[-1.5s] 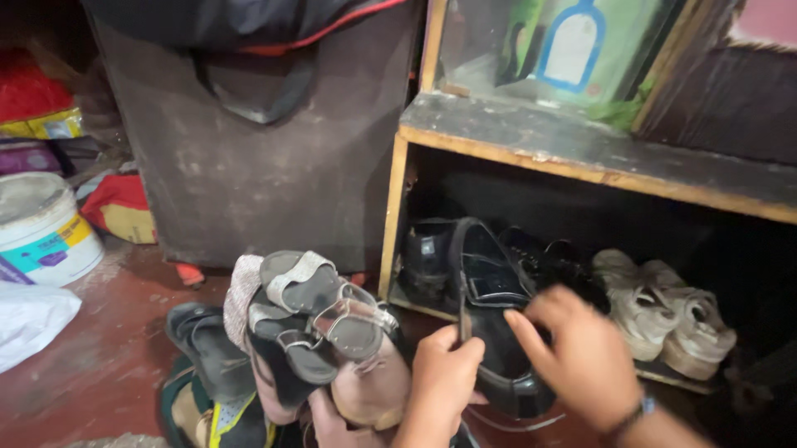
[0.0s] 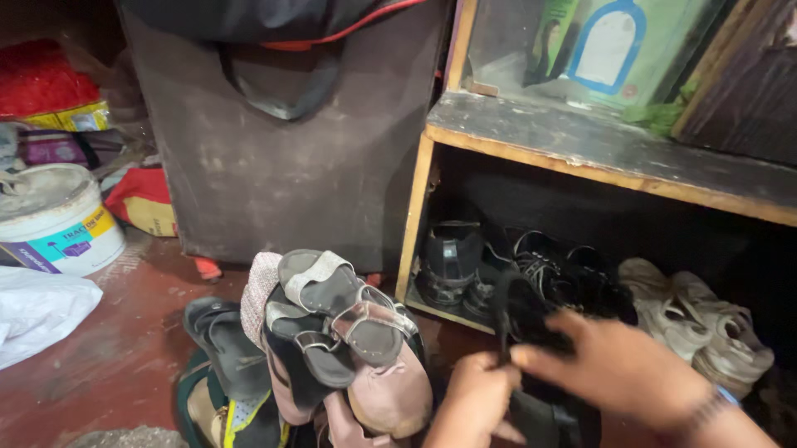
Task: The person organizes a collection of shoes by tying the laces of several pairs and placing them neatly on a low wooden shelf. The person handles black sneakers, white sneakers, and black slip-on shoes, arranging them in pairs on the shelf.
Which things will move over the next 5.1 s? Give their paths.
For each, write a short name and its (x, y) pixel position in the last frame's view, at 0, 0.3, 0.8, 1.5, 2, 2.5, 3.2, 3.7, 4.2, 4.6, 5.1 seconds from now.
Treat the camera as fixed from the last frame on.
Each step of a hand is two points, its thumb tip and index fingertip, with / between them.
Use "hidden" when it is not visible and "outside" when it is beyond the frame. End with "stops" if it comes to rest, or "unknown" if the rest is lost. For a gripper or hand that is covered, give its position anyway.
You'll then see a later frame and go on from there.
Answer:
black slip-on shoe: (536, 348) (540, 312) (505, 258) (499, 260) stops
pair of black wedge sandals with silver straps: (330, 317) (330, 317) (330, 317) (330, 317) (330, 317) (330, 317) (330, 317) (330, 317) (330, 317) (324, 313) (407, 323)
left hand: (516, 373)/(523, 368) (508, 329)/(513, 305) (467, 309)/(476, 293) (481, 305)/(491, 295) (505, 325)/(514, 316) (500, 322)/(509, 311) (296, 286)/(296, 279) (241, 305)/(241, 285) (255, 307)/(251, 283) (235, 306)/(203, 289) (238, 307)/(204, 291)
right hand: (530, 365)/(561, 323) (543, 389)/(579, 355) (498, 293)/(519, 274) (464, 355)/(487, 307) (495, 377)/(512, 339) (514, 344)/(522, 321) (516, 360)/(505, 331) (341, 365)/(349, 316) (315, 354)/(333, 331) (330, 344)/(355, 328) (422, 359)/(461, 329)

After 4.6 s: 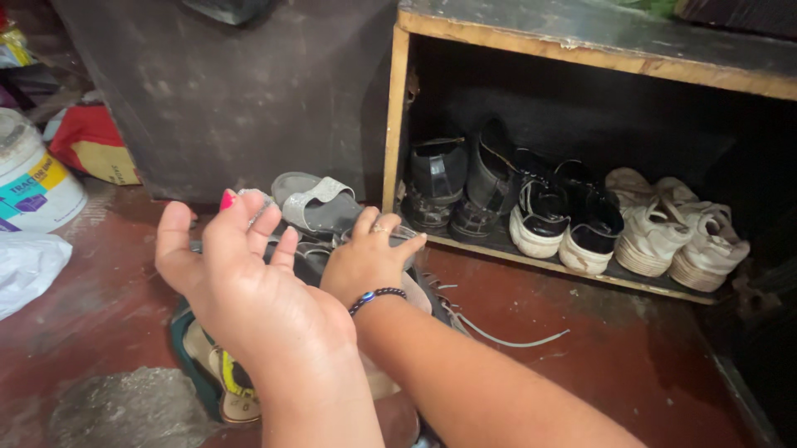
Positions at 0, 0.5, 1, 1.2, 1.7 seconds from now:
pair of black wedge sandals with silver straps: (326, 230) (421, 229) (691, 339) (676, 349) (725, 375)
left hand: (226, 209)/(185, 198) (230, 211)/(186, 202) (361, 196)/(344, 175) (406, 274)/(357, 249) (427, 297)/(372, 303)
right hand: (335, 265)/(360, 249) (437, 268)/(475, 238) (701, 392)/(744, 379) (701, 410)/(754, 405) (522, 444)/(522, 374)

